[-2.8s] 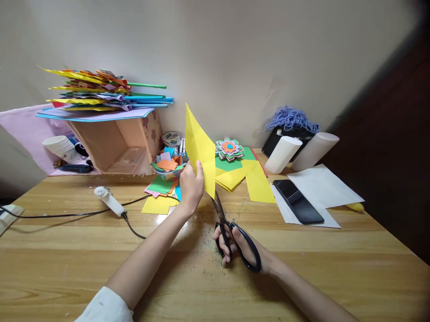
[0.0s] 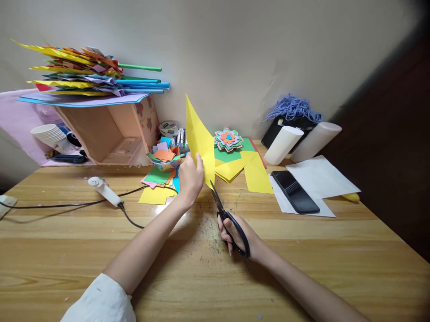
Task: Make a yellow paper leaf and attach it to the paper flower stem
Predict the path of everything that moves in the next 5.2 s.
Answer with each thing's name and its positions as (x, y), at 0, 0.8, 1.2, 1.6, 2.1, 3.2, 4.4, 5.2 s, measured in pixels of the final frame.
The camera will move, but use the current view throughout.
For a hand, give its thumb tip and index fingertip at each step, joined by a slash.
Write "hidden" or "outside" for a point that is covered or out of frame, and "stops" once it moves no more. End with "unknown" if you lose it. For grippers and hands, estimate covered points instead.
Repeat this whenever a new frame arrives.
black scissors: (225, 218) (226, 217) (225, 216) (227, 216) (227, 215) (229, 212) (234, 212) (235, 211)
pointed yellow paper leaf piece: (200, 142) (208, 146) (207, 146) (211, 146) (214, 147) (219, 152) (224, 158) (224, 162)
left hand: (198, 155)/(199, 156) (204, 159)/(204, 162) (204, 159)/(203, 160) (208, 161)/(207, 162) (211, 163)/(210, 164) (215, 166)/(215, 166) (223, 172)/(225, 174) (221, 168)/(219, 176)
right hand: (225, 220)/(221, 227) (228, 219)/(220, 228) (224, 216)/(221, 226) (231, 215)/(219, 227) (229, 212)/(219, 225) (226, 209)/(222, 222) (230, 206)/(224, 219) (233, 204)/(226, 218)

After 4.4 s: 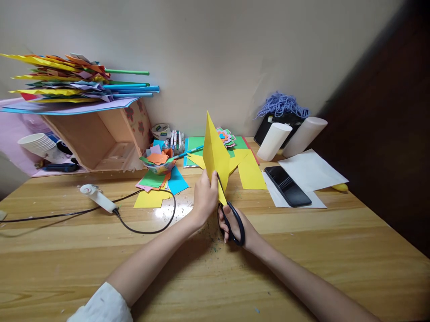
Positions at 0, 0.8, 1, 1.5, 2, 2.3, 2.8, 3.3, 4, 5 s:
pointed yellow paper leaf piece: (216, 158) (216, 162) (217, 162) (217, 163) (219, 163) (215, 170) (217, 169) (219, 170) (217, 174) (216, 175)

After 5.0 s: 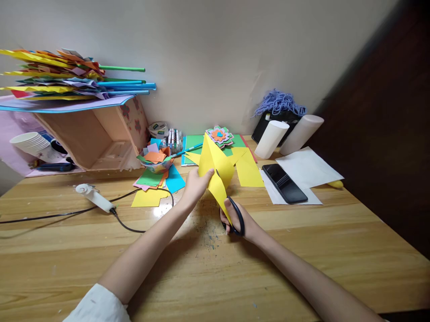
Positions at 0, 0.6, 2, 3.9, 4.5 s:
pointed yellow paper leaf piece: (214, 173) (216, 175) (216, 181) hidden (215, 188)
left hand: (216, 169)/(214, 171) (218, 171)/(216, 172) (221, 173)/(219, 176) (225, 177)/(222, 161) (217, 169)/(214, 173)

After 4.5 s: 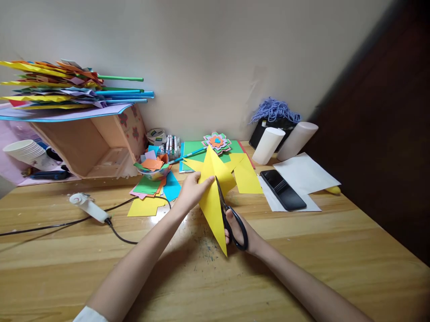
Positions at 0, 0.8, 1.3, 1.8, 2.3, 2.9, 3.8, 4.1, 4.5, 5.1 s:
pointed yellow paper leaf piece: (213, 197) (214, 197) (216, 201) (218, 204) (220, 204) (214, 209) (216, 212) (218, 215) stops
left hand: (215, 177)/(212, 181) (217, 178)/(214, 182) (214, 175)/(209, 188) (216, 177)/(210, 190) (220, 178)/(216, 192) (210, 173)/(202, 186) (212, 175)/(205, 188) (216, 177)/(207, 191) (216, 178)/(207, 191) (220, 180)/(211, 194)
right hand: (226, 210)/(220, 227) (222, 209)/(219, 221) (225, 209)/(212, 216) (224, 209)/(213, 215) (227, 207)/(213, 210) (221, 212)/(216, 222) (223, 211)/(216, 220) (226, 209)/(213, 215) stops

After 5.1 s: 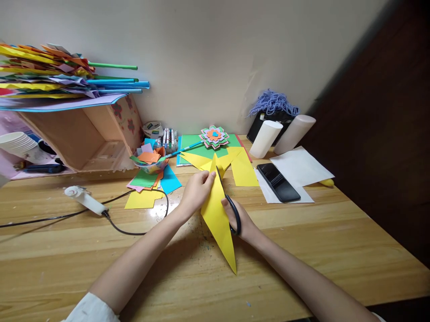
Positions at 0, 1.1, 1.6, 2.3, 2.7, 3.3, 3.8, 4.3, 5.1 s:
black scissors: (227, 199) (224, 202) (226, 200) (226, 199) (227, 199) (237, 187) (249, 179) (247, 182) (249, 188)
pointed yellow paper leaf piece: (216, 208) (210, 218) (212, 220) (212, 222) (213, 224) (214, 202) (203, 209) (202, 207) (207, 212)
yellow paper triangle half: hidden hidden hidden hidden hidden (218, 177) (218, 177) (221, 174) (186, 196)
left hand: (216, 172)/(208, 186) (212, 169)/(205, 182) (215, 172)/(209, 184) (219, 175)/(210, 186) (220, 175)/(212, 188) (204, 164)/(199, 175) (203, 171)/(198, 165) (215, 164)/(211, 171) (209, 217)/(206, 213)
right hand: (220, 198)/(212, 206) (218, 202)/(216, 211) (219, 201)/(216, 210) (221, 200)/(217, 209) (222, 199)/(217, 209) (237, 185)/(231, 198) (248, 182)/(254, 182) (251, 178)/(251, 177) (214, 205)/(215, 203)

